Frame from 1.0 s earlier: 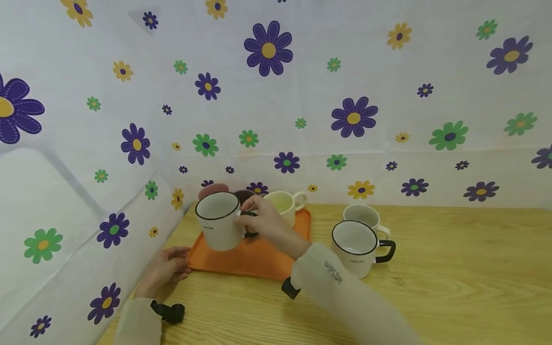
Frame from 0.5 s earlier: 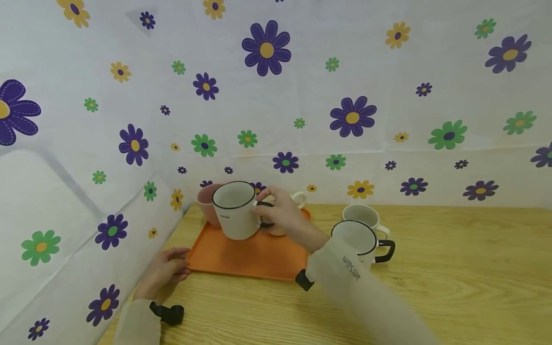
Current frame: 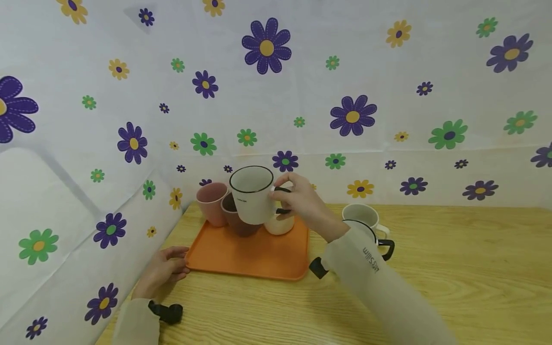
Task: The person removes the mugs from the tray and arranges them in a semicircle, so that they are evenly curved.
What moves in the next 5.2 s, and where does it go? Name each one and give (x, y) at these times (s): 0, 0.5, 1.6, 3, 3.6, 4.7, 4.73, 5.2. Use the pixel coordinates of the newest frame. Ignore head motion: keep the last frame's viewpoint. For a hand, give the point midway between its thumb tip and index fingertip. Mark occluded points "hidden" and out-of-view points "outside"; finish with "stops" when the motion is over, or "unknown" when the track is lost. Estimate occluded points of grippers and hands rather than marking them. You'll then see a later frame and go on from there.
white mug with black rim and handle: (254, 195) (274, 185) (309, 176) (351, 179) (367, 182) (392, 185) (392, 185) (389, 195)
right hand: (274, 189) (294, 180) (329, 173) (369, 177) (386, 182) (408, 186) (409, 186) (404, 195)

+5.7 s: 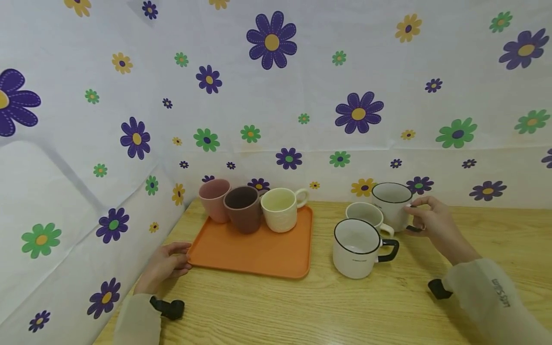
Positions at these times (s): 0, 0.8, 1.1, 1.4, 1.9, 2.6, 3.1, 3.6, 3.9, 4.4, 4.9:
right hand: (403, 205) (400, 212) (400, 212) (400, 211) (408, 185) (360, 167) (337, 168) (320, 172) (312, 177) (309, 178) (304, 184)

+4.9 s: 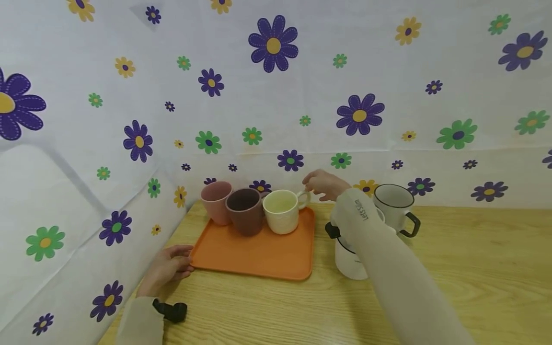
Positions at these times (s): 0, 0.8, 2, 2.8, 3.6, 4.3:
cream mug with ring handle: (281, 211) (282, 212) (281, 214) (284, 185) (295, 191) (308, 191)
right hand: (305, 186) (302, 194) (299, 206) (305, 183) (318, 189) (331, 191)

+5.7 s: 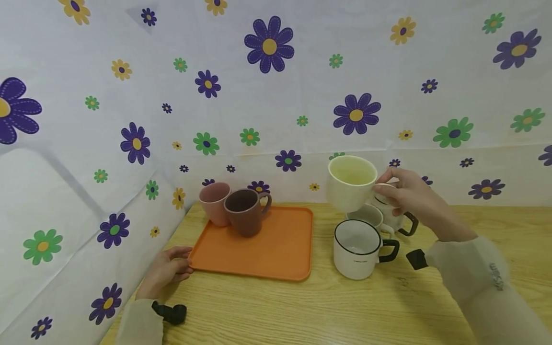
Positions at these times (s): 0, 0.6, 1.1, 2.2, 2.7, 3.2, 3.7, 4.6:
cream mug with ring handle: (350, 183) (363, 189) (374, 191) (407, 179) (436, 183) (448, 188) (446, 194) (435, 210)
right hand: (372, 187) (386, 191) (396, 196) (429, 189) (455, 195) (468, 202) (465, 205) (454, 216)

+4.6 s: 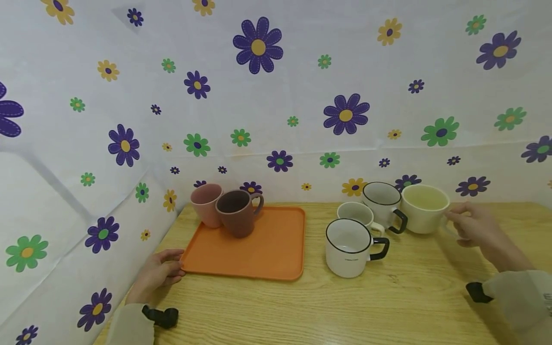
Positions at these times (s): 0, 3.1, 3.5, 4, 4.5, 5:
right hand: (442, 213) (450, 179) (420, 164) (382, 158) (355, 154) (332, 157)

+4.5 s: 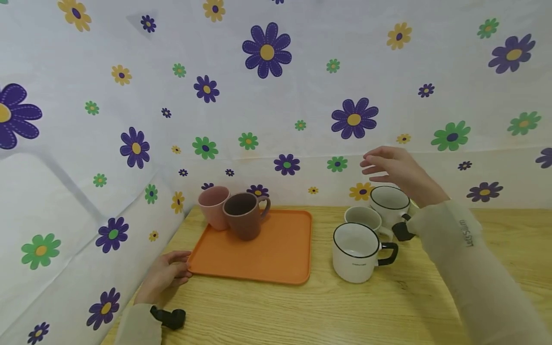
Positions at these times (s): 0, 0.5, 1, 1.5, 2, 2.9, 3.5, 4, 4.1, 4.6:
right hand: (363, 157) (340, 161) (319, 164) (303, 169) (293, 176) (278, 187) (267, 192) (266, 195) (266, 197) (262, 209)

